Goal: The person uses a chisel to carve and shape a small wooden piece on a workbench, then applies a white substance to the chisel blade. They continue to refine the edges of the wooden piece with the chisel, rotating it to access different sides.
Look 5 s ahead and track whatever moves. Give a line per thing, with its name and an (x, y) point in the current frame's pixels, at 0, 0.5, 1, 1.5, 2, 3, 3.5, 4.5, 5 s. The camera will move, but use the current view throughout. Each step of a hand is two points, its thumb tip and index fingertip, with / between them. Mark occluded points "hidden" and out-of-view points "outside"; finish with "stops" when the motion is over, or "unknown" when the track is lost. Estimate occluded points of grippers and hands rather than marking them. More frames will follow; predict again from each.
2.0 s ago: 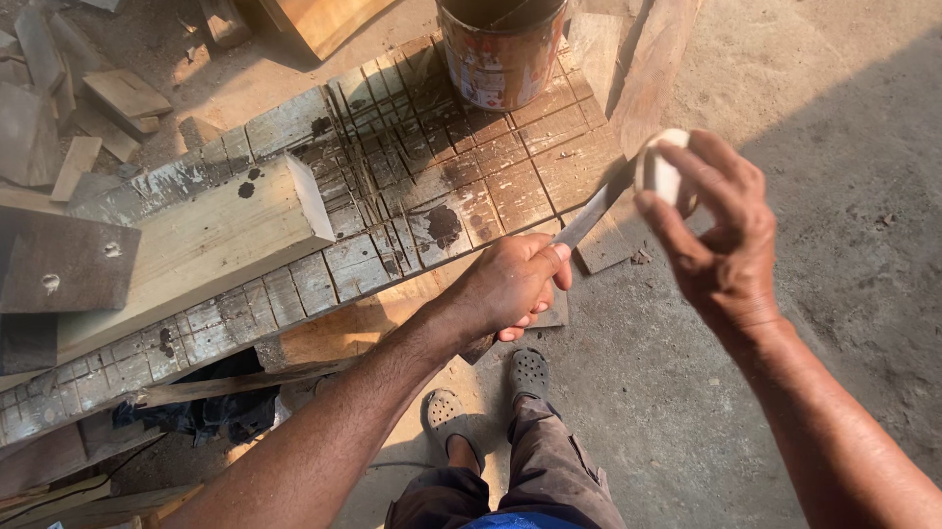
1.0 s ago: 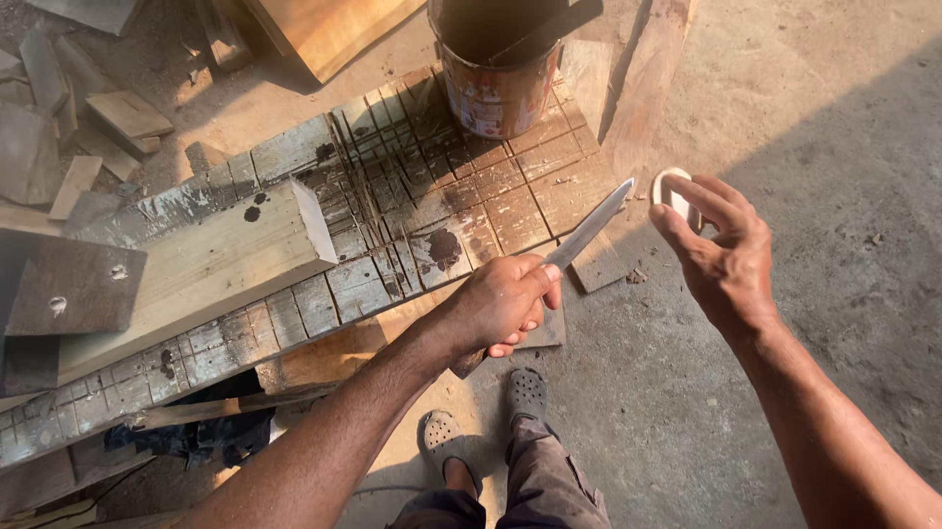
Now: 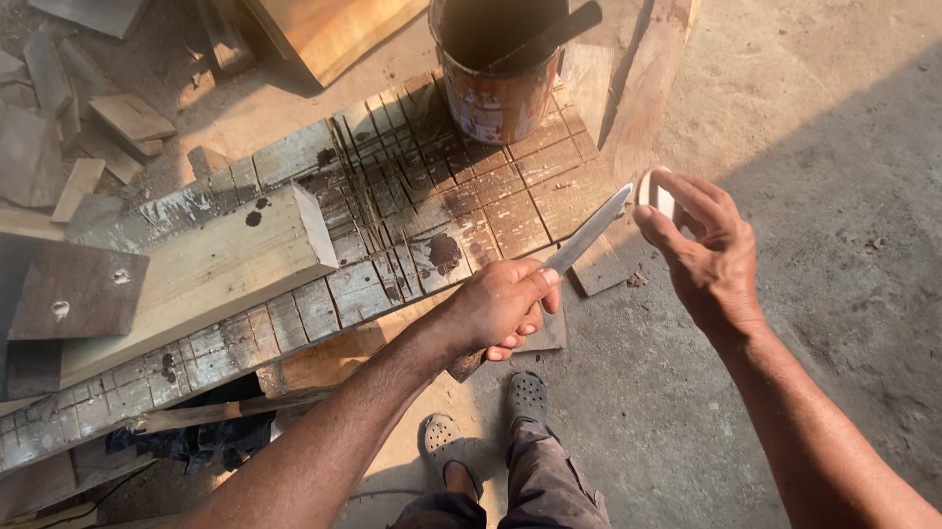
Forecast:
round white sharpening stone: (659, 201) (658, 202) (666, 205) (673, 207) (632, 205) (676, 194) (728, 201) (672, 237) (656, 214)
left hand: (549, 271)/(545, 309) (549, 273)/(545, 311) (549, 274)/(545, 311) (547, 273)/(543, 312) (548, 274)/(544, 311) (545, 275)/(543, 313) (544, 264)/(544, 301) (539, 289)/(522, 284) (538, 292)/(523, 288)
right hand: (632, 221)/(654, 179) (629, 223)/(654, 178) (635, 226)/(655, 184) (640, 224)/(662, 184) (626, 238)/(636, 198) (640, 224)/(655, 190) (714, 202)/(723, 178) (645, 270)/(663, 229) (637, 249)/(652, 204)

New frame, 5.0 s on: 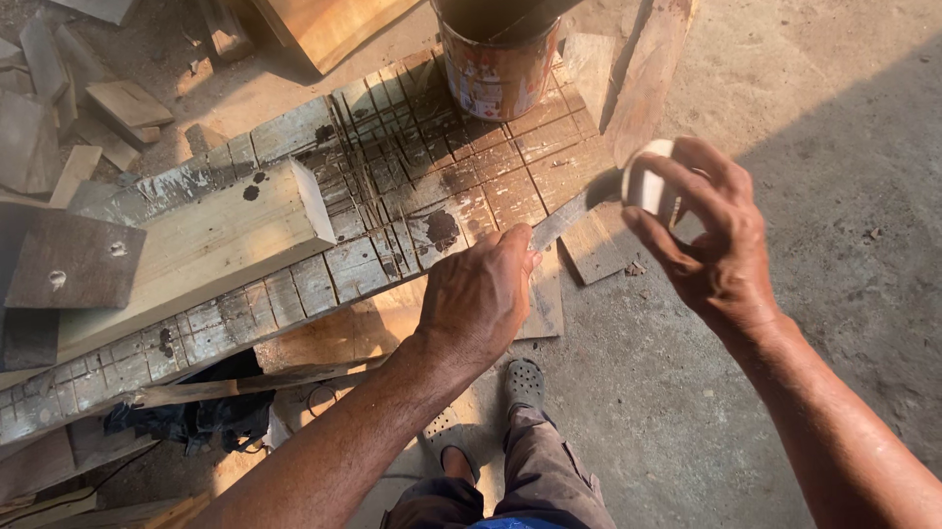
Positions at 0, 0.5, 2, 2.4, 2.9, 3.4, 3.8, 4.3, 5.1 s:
dark-handled carving knife: (537, 240) (539, 239) (534, 236) (534, 237) (551, 237) (562, 254) (554, 250) (468, 241) outside
round white sharpening stone: (653, 184) (667, 182) (643, 187) (668, 176) (732, 171) (739, 128) (655, 126) (635, 156) (488, 146)
left hand: (534, 261)/(520, 259) (534, 258)/(521, 250) (526, 257)/(515, 258) (525, 258)/(516, 260) (548, 243)/(586, 237) (555, 276)/(584, 257) (545, 271)/(586, 250) (457, 268)/(524, 228) outside
right hand: (634, 219)/(649, 174) (636, 211)/(656, 166) (639, 209)/(656, 163) (641, 209)/(655, 163) (710, 211)/(746, 158) (695, 171)/(735, 104) (657, 153)/(697, 78) (601, 202)/(641, 133) outside

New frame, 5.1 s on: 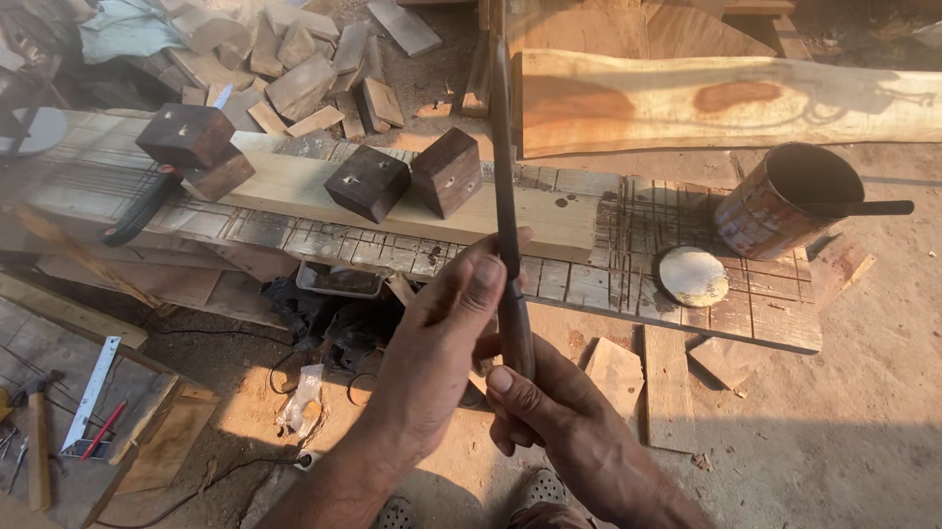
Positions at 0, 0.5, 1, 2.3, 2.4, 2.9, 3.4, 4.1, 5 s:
dark-handled carving knife: (508, 235) (279, 329) (217, 352) (312, 219) (279, 216) (94, 133) outside outside outside
dark wooden block with two holes: (187, 135) (187, 135) (187, 135) (196, 144) (191, 143) outside outside outside outside
left hand: (484, 261)/(521, 240) outside/(70, 207) outside (186, 138)/(160, 144) (177, 135)/(180, 145) outside outside outside outside
right hand: (501, 364)/(481, 365) (283, 434)/(320, 419) (223, 451)/(259, 449) (297, 228)/(325, 272) (259, 225)/(288, 259) (74, 148)/(141, 195) outside outside outside

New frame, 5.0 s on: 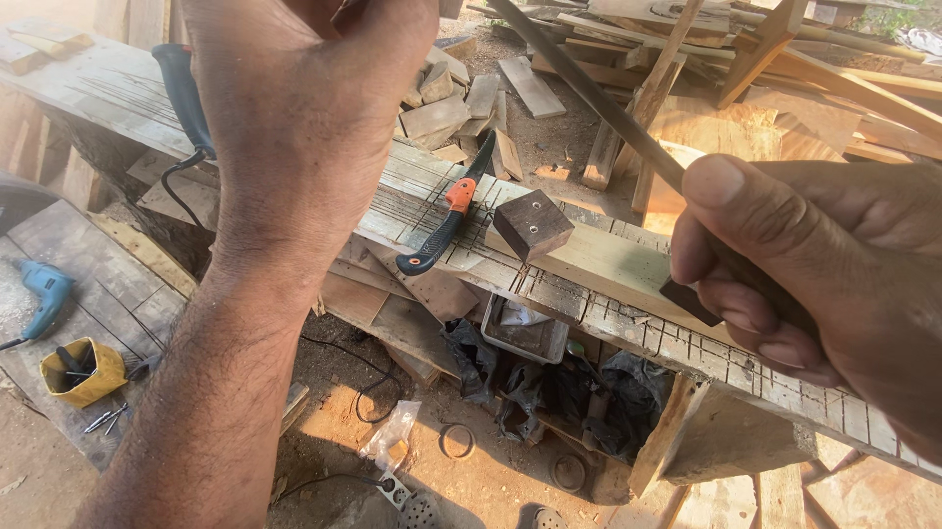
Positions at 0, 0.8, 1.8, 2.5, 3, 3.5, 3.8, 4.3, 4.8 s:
dark-handled carving knife: (670, 173) (670, 153) (710, 133) (656, 159) (665, 211) (652, 192) (652, 189) (651, 174) (678, 104)
dark wooden block with two holes: (434, 6) outside (411, 6) (419, 16) (408, 13) (402, 12) (400, 10) (405, 4) (420, 11)
left hand: outside/(406, 32) outside outside outside (436, 1)/outside (405, 2)/outside outside (419, 7)/outside outside
right hand: (717, 177)/(711, 266) (718, 170)/(724, 250) (780, 159)/(733, 237) (700, 182)/(676, 205) (644, 163)/(615, 231) (672, 214)/(657, 233) (680, 214)/(649, 228) (665, 214)/(660, 204) (685, 136)/(690, 113)

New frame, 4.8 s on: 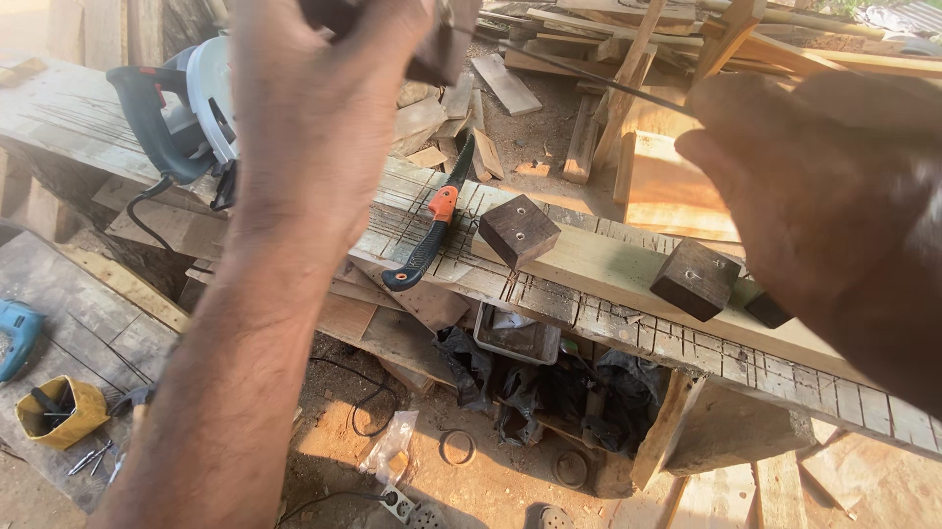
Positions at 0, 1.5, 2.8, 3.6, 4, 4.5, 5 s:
dark-handled carving knife: (677, 109) (670, 37) (716, 153) (672, 194) (654, 225) (682, 192) (658, 178)
dark wooden block with two holes: (397, 23) (467, 46) (413, 71) (421, 64) (433, 63) (437, 58) (441, 56)
left hand: outside (519, 63)/outside outside (344, 45)/(391, 3) (342, 38)/outside (311, 39)/outside (351, 22)/outside
right hand: (688, 142)/(689, 116) outside/(612, 76) (707, 166)/(683, 156) (682, 225)/(637, 86) (655, 256)/(606, 115) (693, 232)/(662, 92) (678, 224)/(636, 113)

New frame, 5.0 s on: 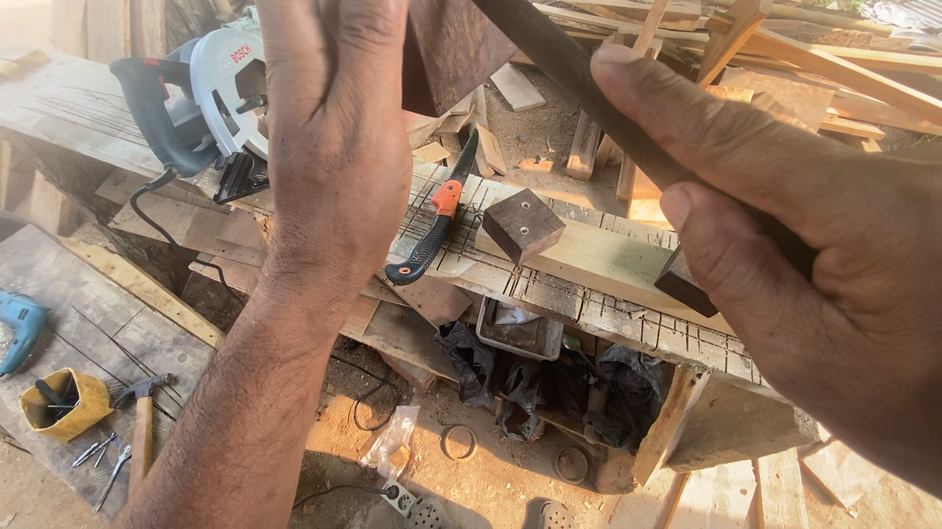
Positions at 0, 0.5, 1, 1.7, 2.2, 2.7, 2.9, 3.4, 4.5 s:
dark-handled carving knife: (670, 169) (729, 187) (671, 169) (784, 158) (678, 108) (753, 53) (702, 61) (647, 201) (687, 212)
dark wooden block with two holes: (449, 44) (438, 46) (447, 54) (461, 45) (496, 48) (584, 70) (532, 62) (406, 48) (423, 49)
left hand: (358, 7)/outside (328, 23)/outside (361, 19)/outside (347, 16)/outside (393, 43)/(430, 6) (534, 64)/outside (489, 28)/outside outside (424, 30)/outside
right hand: (690, 216)/(647, 103) (680, 197)/(631, 75) (684, 206)/(643, 96) (702, 211)/(615, 92) (664, 44)/(652, 138) outside/(668, 63) outside/(669, 72) (661, 230)/(633, 133) (696, 205)/(641, 96)

